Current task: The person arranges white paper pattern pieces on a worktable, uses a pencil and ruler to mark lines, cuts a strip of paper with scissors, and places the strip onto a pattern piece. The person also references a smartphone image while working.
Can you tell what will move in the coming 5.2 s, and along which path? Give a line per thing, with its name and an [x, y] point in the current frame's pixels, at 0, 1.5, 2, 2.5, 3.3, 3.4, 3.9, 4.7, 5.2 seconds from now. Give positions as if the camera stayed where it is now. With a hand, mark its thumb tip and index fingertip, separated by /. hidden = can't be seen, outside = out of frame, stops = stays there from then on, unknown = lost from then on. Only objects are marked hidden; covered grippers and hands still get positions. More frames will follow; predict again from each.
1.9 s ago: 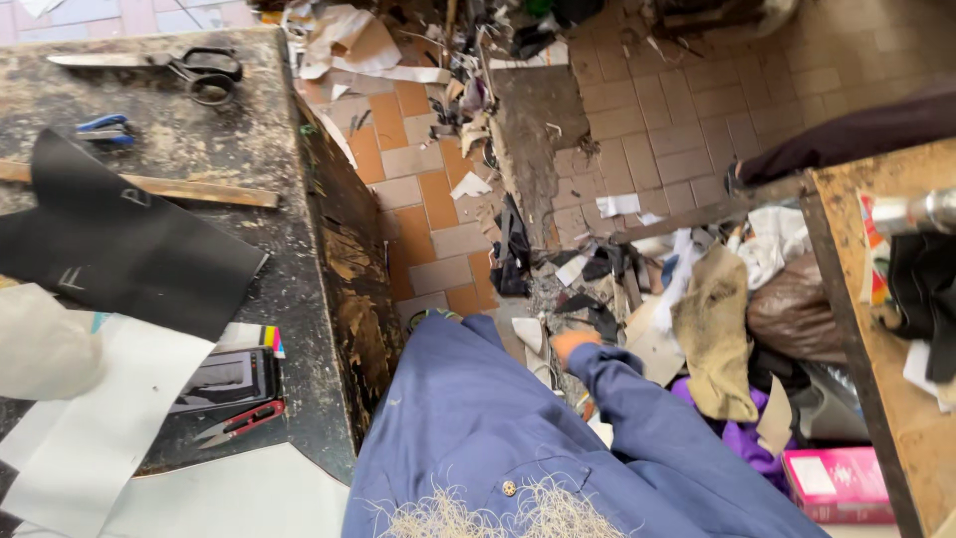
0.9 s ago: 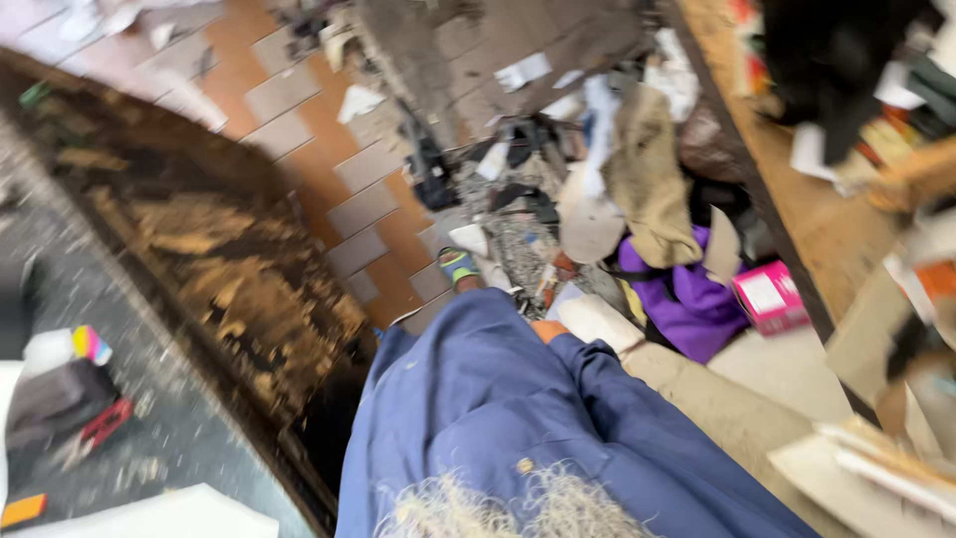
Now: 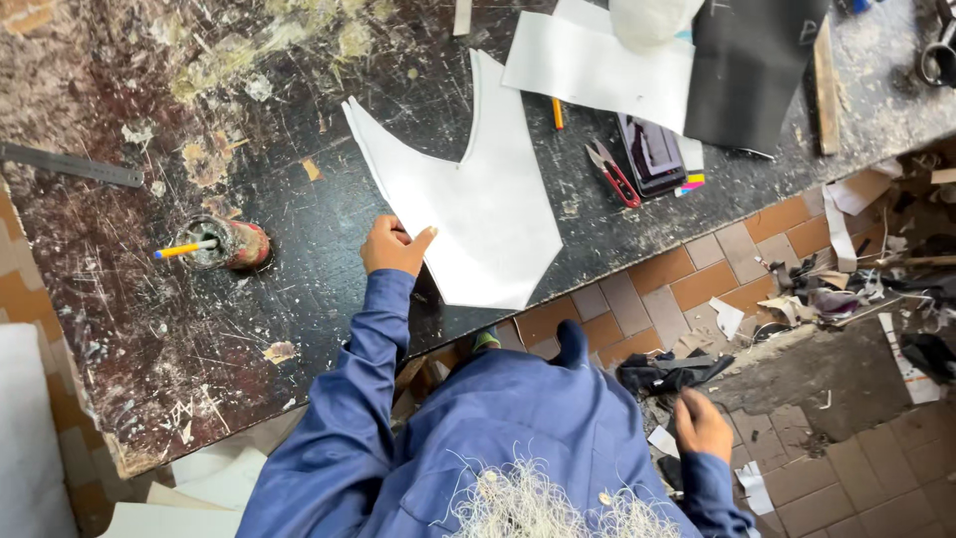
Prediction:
yellow pen with red tip: [557, 112] [557, 112] [557, 112] [557, 112] [556, 115] [580, 109] [721, 75] [707, 130] [700, 132]
left hand: [436, 228]/[405, 226] [432, 239]/[409, 242] [438, 240]/[408, 241] [418, 237]/[406, 244] [414, 238]/[405, 245] [413, 238]/[405, 244] [412, 245]/[405, 254] [410, 253]/[402, 263] [409, 256]/[402, 266]
right hand: [672, 391]/[680, 380] [549, 230]/[542, 177] [599, 147]/[597, 105] [600, 81]/[600, 30] [569, 119]/[559, 124] [555, 122]/[543, 124] [776, 42]/[762, 54] [684, 132]/[699, 122] [676, 137]/[694, 125]

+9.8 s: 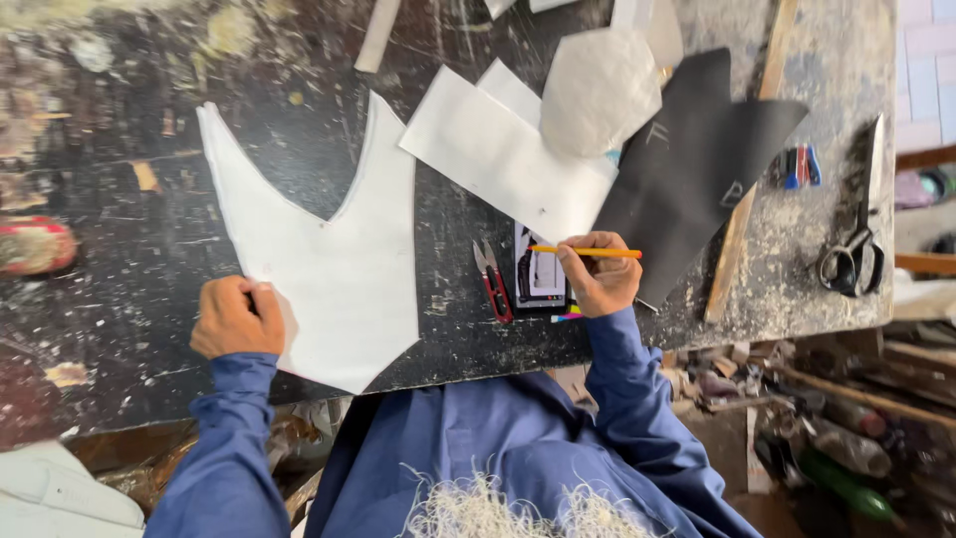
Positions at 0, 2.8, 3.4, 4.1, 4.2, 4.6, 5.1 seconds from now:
stack of white V-shaped pattern pieces: [332, 284] hidden [323, 254] [330, 239] [329, 241] [323, 240] [310, 244]
yellow pen with red tip: [587, 251] [578, 363] [587, 354] outside outside outside outside
long wide cardboard strip: [568, 311] [568, 311] [568, 311] [568, 311] [568, 311] [591, 126] outside
rounded off-white pattern piece: [600, 93] [600, 93] [600, 93] [600, 93] [600, 93] [609, 58] [636, 73]
right hand: [568, 249]/[579, 243] [557, 337]/[549, 328] [572, 323]/[569, 308] outside outside outside outside

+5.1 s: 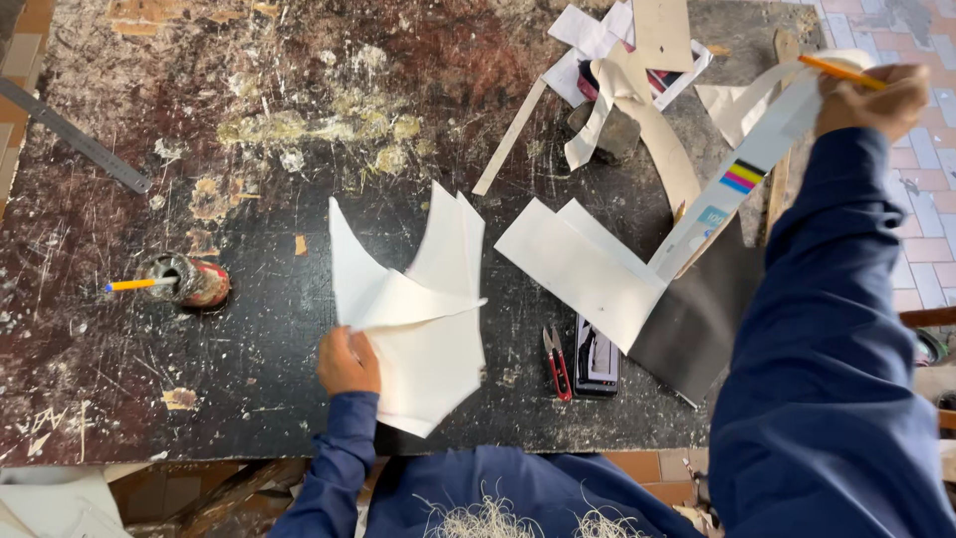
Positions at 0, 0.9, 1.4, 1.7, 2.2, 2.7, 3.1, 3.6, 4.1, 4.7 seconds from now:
stack of white V-shaped pattern pieces: [415, 321] [352, 302] stops
yellow pen with red tip: [844, 72] [869, 154] [642, 307] [532, 380] [522, 386] [538, 410] [504, 349] [495, 349] stops
long wide cardboard strip: [735, 182] [822, 239] [683, 181] [471, 301] [481, 294] [484, 303] stops
narrow off-white paper strip: [509, 134] [520, 133] [458, 201] [450, 243] [448, 271] [483, 301] [486, 306] [478, 308] stops
curved white rectangular piece: [769, 87] [792, 85] [634, 211] stops
rounded off-white pattern piece: [681, 229] [722, 253] stops
left hand: [357, 327]/[347, 318] [502, 190]/[479, 162] [446, 251]/[453, 253] [425, 310]/[425, 305] [425, 343]/[425, 340] [469, 381]/[466, 381] [462, 361]/[462, 316] stops
right hand: [830, 48]/[885, 45] [810, 170]/[847, 148] [740, 259]/[783, 226] [513, 384]/[520, 361] [523, 387]/[504, 371] [529, 395]/[529, 385] [501, 350]/[496, 326] [487, 352]/[484, 325] stops

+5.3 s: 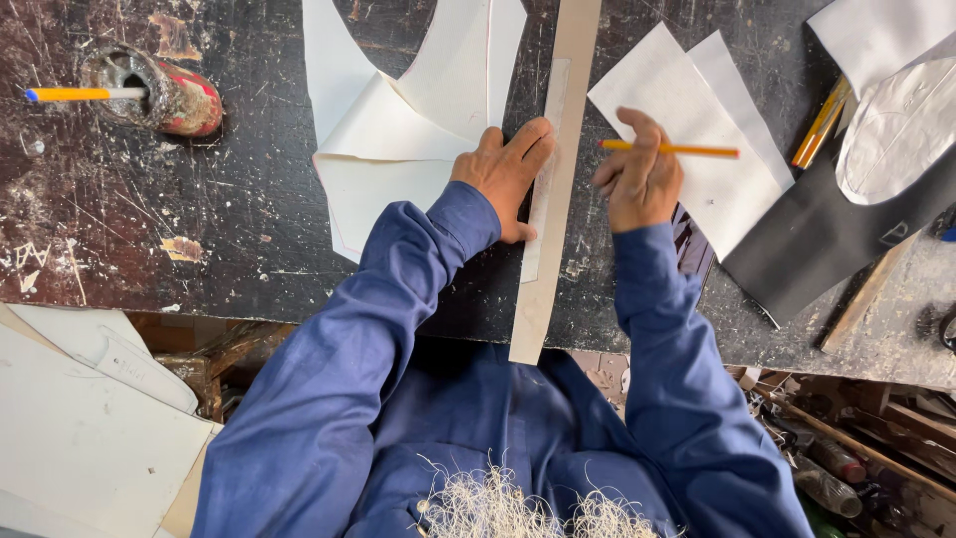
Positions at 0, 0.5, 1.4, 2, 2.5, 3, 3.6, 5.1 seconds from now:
yellow pen with red tip: [669, 148] [611, 91] [598, 278] [584, 182] [605, 104] [610, 279] [578, 239] [603, 106]
left hand: [523, 239]/[545, 139] [523, 239]/[551, 124] [526, 237]/[553, 122] [524, 239]/[552, 120] [525, 241]/[552, 123] [527, 239]/[555, 121] [523, 241]/[555, 130] [523, 241]/[545, 121]
right hand: [641, 130]/[616, 121] [592, 78]/[594, 69] [580, 265]/[576, 257] [565, 175]/[569, 171] [582, 106]/[582, 103] [578, 256]/[572, 245] [543, 234]/[558, 204] [587, 87]/[585, 83]

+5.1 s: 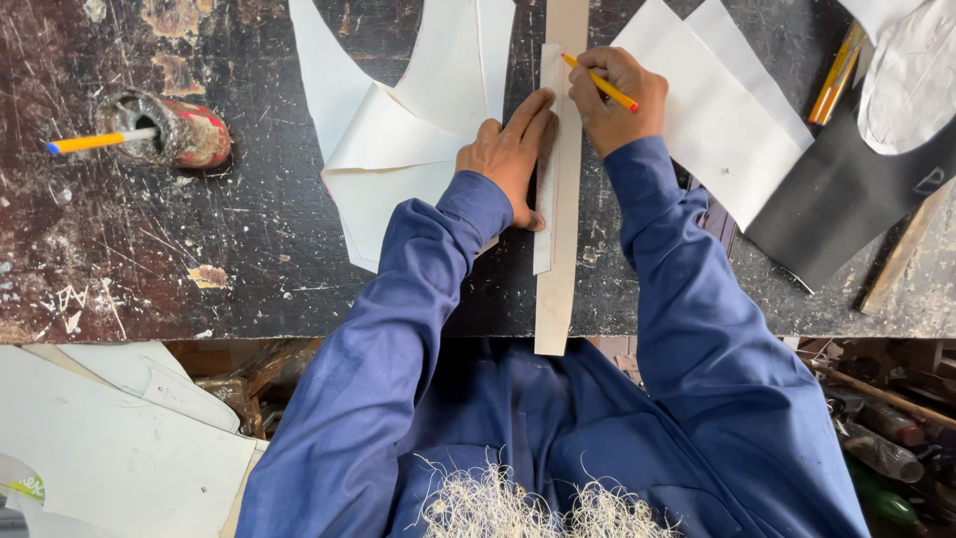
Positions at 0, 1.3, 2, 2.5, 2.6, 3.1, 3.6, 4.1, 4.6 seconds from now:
yellow pen with red tip: [600, 84] [576, 301] [595, 302] [779, 142] stops
long wide cardboard strip: [568, 154] [562, 142] [565, 91] [517, 132] [553, 147] [587, 137] [684, 94] [638, 98] outside
narrow off-white paper strip: [548, 160] [530, 146] [531, 101] stops
large black-handled scissors: outside outside outside outside outside outside [688, 279] [682, 248] [675, 296]
left hand: [535, 231]/[543, 108] [515, 203]/[537, 90] [559, 215]/[528, 182] [547, 159]/[543, 162] [565, 164]/[563, 173] [633, 167]/[640, 164] [711, 132]/[717, 127] [679, 145]/[683, 129] [699, 182]/[754, 106]
right hand: [582, 68]/[580, 64] [539, 310]/[575, 274] [554, 314]/[582, 278] [774, 207]/[783, 177] [913, 219]/[930, 202] outside [691, 331]/[673, 314] [672, 297]/[639, 296] [671, 365]/[642, 338]

